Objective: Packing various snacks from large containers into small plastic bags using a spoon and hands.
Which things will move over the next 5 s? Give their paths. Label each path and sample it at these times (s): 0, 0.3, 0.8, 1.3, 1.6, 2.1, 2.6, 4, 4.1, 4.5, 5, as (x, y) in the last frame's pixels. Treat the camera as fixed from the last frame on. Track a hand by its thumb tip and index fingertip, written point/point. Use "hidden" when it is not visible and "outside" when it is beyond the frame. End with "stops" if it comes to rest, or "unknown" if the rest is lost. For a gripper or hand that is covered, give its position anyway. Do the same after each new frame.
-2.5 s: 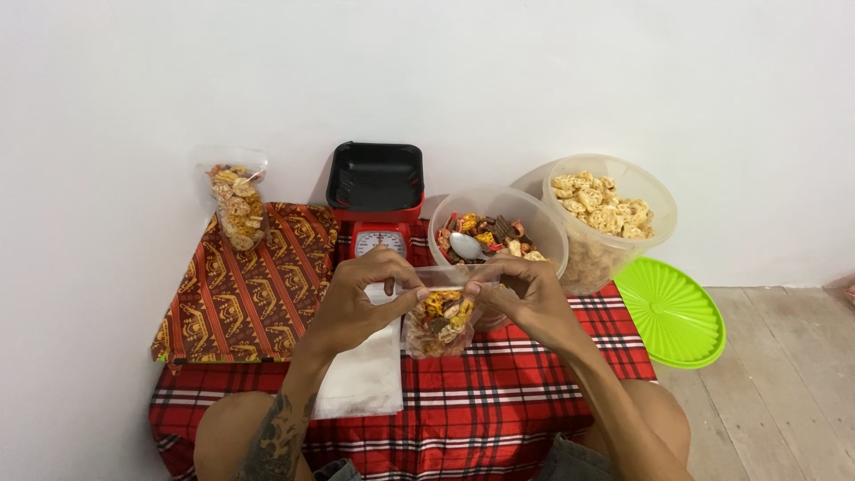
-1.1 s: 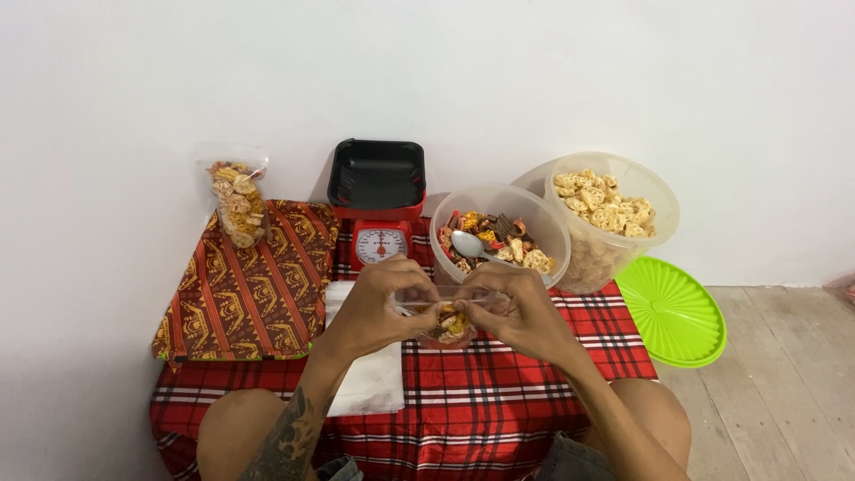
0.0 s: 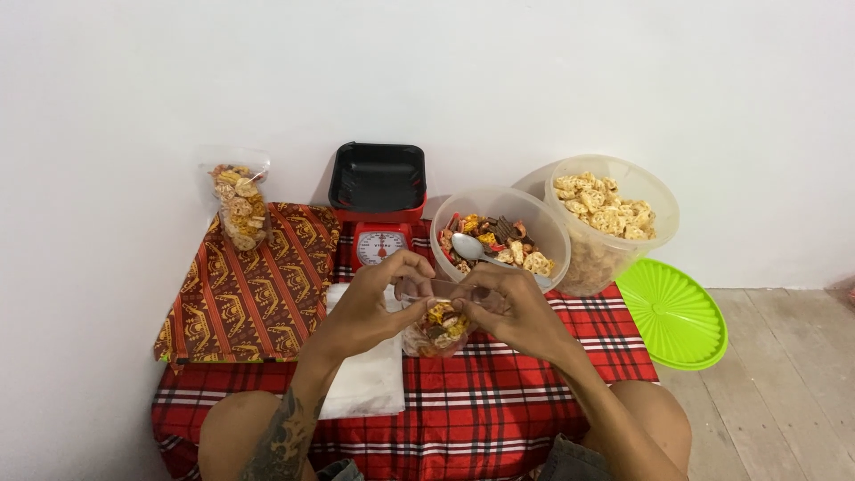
clear zip bag filled with mixed snacks: (438, 322) (434, 318) (436, 318) (436, 309) (436, 303) (436, 293) (432, 267) (384, 139) stops
left hand: (430, 302)/(432, 278) (432, 298)/(424, 268) (429, 288)/(411, 259) (439, 286)/(427, 242) (448, 315)/(442, 288) (441, 321)/(437, 273) (436, 294)/(418, 247) (365, 149)/(353, 129) (364, 146)/(352, 127) (362, 150)/(348, 122) (364, 148)/(349, 120)
right hand: (459, 308)/(456, 303) (454, 304)/(452, 303) (461, 298)/(462, 297) (465, 293)/(465, 289) (466, 284)/(465, 273) (470, 269)/(471, 261) (441, 312)/(448, 290) (391, 160)/(406, 143) (392, 164)/(408, 142) (387, 156)/(412, 131) (391, 154)/(414, 129)

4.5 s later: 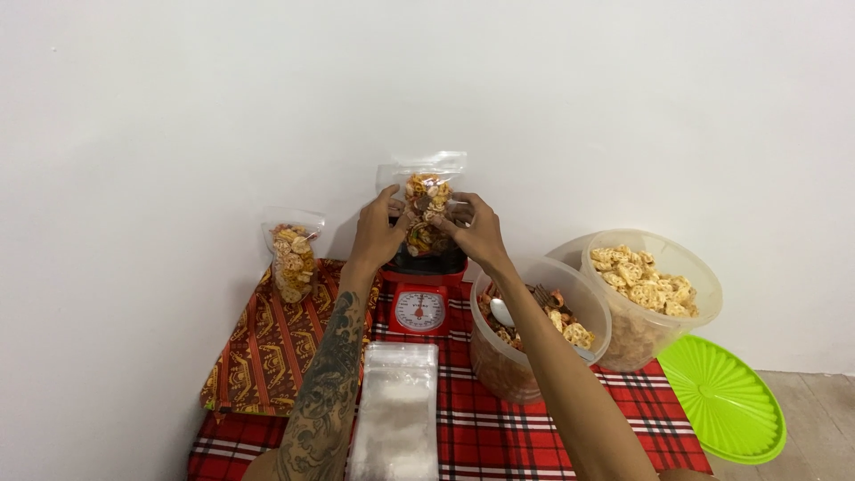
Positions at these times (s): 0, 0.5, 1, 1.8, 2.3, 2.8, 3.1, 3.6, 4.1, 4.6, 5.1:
clear zip bag filled with mixed snacks: (427, 207) (430, 206) (430, 204) (312, 233) (332, 261) (334, 259) (336, 258) (332, 265) (349, 273) stops
left hand: (408, 214)/(396, 189) (410, 213)/(398, 187) (411, 205)/(402, 180) (304, 235)/(275, 212) (325, 264)/(302, 245) (328, 270)/(313, 238) (333, 272)/(313, 235) (335, 252)/(321, 283) (397, 365)/(392, 348) (379, 383)/(383, 350) (387, 357)/(394, 362)
right hand: (430, 221)/(454, 197) (435, 219)/(455, 196) (441, 221)/(457, 202) (324, 215)/(345, 208) (351, 239)/(362, 214) (369, 246)/(369, 242) (368, 239)/(364, 210) (351, 262)/(349, 247) (445, 355)/(426, 351) (467, 395)/(453, 386) (446, 384)/(435, 344)

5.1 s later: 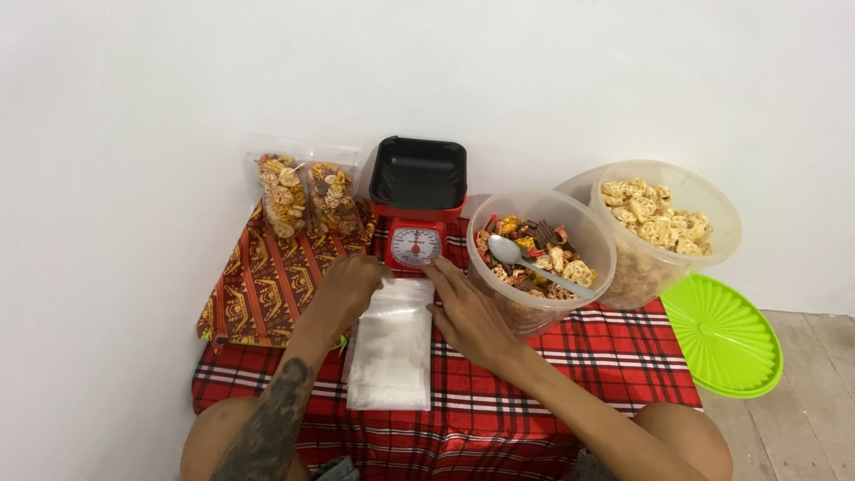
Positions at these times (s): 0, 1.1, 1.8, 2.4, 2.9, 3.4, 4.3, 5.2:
clear plastic zip bag: (394, 339) (445, 253) (448, 247) (451, 257) (448, 263) (427, 270) (407, 277) (434, 278)
left hand: (381, 281)/(388, 285) (398, 328)/(363, 250) (379, 307)/(362, 254) (425, 419)/(430, 407) (476, 290)/(478, 285) (458, 289)/(438, 266) (451, 313)/(448, 310) (454, 315)/(438, 317)
right hand: (435, 305)/(425, 267) (486, 264)/(481, 246) (493, 257)/(489, 238) (486, 267)/(482, 248) (486, 275)/(479, 251) (475, 293)/(445, 258) (454, 295)/(437, 277) (458, 302)/(443, 289)

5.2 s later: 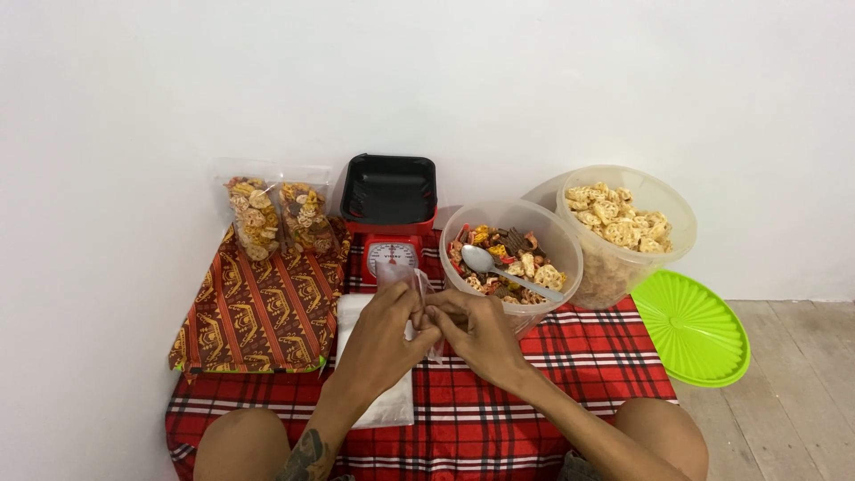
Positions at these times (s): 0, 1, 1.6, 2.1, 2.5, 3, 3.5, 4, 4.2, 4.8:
clear plastic zip bag: (407, 294) (417, 300) (413, 297) (414, 316) (417, 320) (419, 326) (398, 311) (381, 325) (388, 330) (421, 325)
left hand: (430, 328)/(414, 332) (423, 334)/(406, 346) (424, 336)/(398, 341) (428, 369)/(423, 254) (418, 375)/(430, 261) (420, 379)/(431, 265) (423, 326)/(412, 255) (386, 268)/(388, 285) (399, 284)/(407, 284) (430, 377)/(432, 262)
right hand: (432, 315)/(417, 303) (432, 318)/(416, 304) (429, 317)/(415, 300) (438, 309)/(448, 277) (443, 320)/(426, 312) (443, 325)/(434, 323) (440, 327)/(427, 316) (427, 363)/(421, 349) (443, 321)/(424, 334) (452, 318)/(435, 301)

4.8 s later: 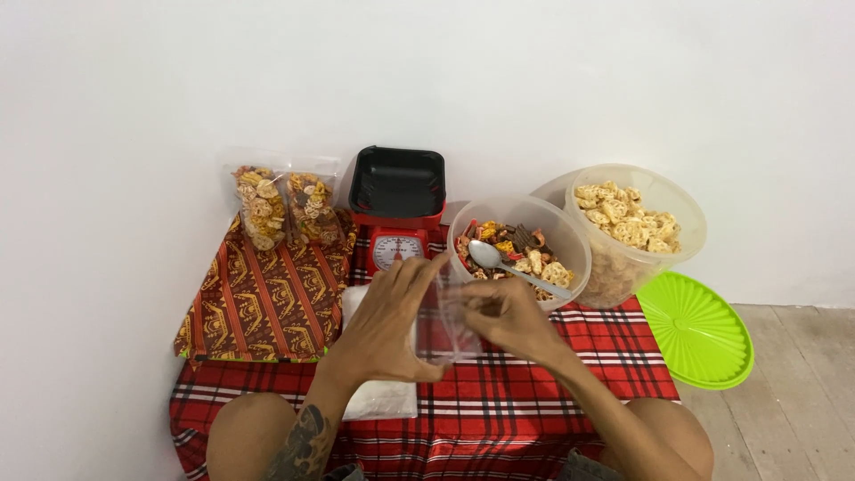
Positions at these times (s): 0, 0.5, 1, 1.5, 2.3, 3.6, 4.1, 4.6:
clear plastic zip bag: (430, 318) (470, 296) (466, 296) (469, 314) (457, 316) (422, 287) (440, 284) (443, 278)
metal spoon: (514, 271) (514, 271) (514, 271) (514, 271) (514, 271) (509, 271) (523, 252) (572, 240)
left hand: (439, 370)/(444, 255) (406, 357)/(416, 255) (446, 393)/(425, 244) (419, 372)/(439, 267) (476, 366)/(473, 264) (436, 318)/(430, 243) (451, 319)/(448, 241) (457, 316)/(451, 237)
right hand: (462, 312)/(445, 294) (520, 286)/(495, 250) (505, 292)/(483, 271) (495, 315)/(471, 313) (453, 337)/(451, 316) (540, 282)/(544, 277) (538, 236)/(536, 242) (581, 221)/(574, 233)

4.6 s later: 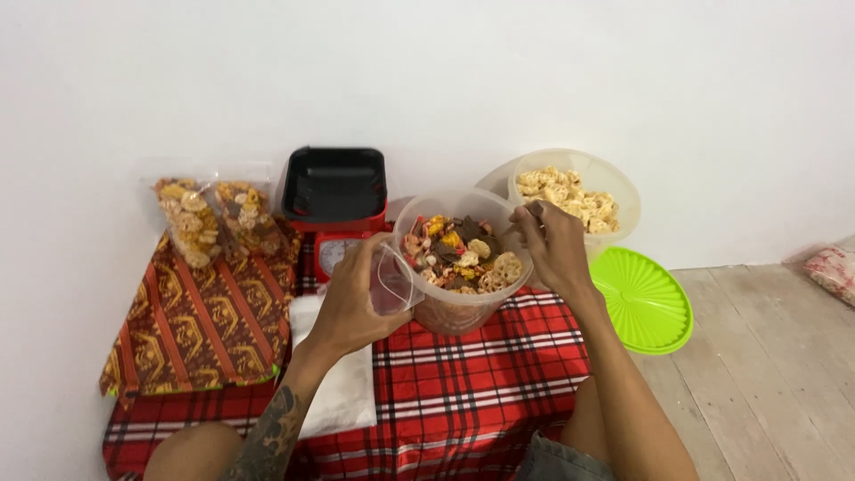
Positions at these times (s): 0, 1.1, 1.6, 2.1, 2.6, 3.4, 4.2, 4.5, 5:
clear plastic zip bag: (387, 281) (387, 285) (395, 290) (401, 295) (384, 283) stops
metal spoon: (509, 230) (492, 226) (372, 279) (366, 295) (488, 221) (474, 236) (484, 222) (423, 245) (348, 286)
left hand: (406, 318)/(391, 237) (405, 325)/(388, 243) (409, 326)/(391, 238) (422, 331)/(403, 241) (398, 319)/(380, 235) (395, 323)/(381, 237) (405, 319)/(382, 239) (410, 316)/(381, 239) (414, 318)/(388, 233)
right hand: (518, 210)/(514, 221) (534, 195)/(519, 206) (432, 257)/(409, 269) (410, 294)/(402, 304) (543, 188)/(523, 199) (505, 215)/(493, 223) (534, 192)/(517, 200) (472, 215)/(461, 227) (407, 278)/(401, 290)

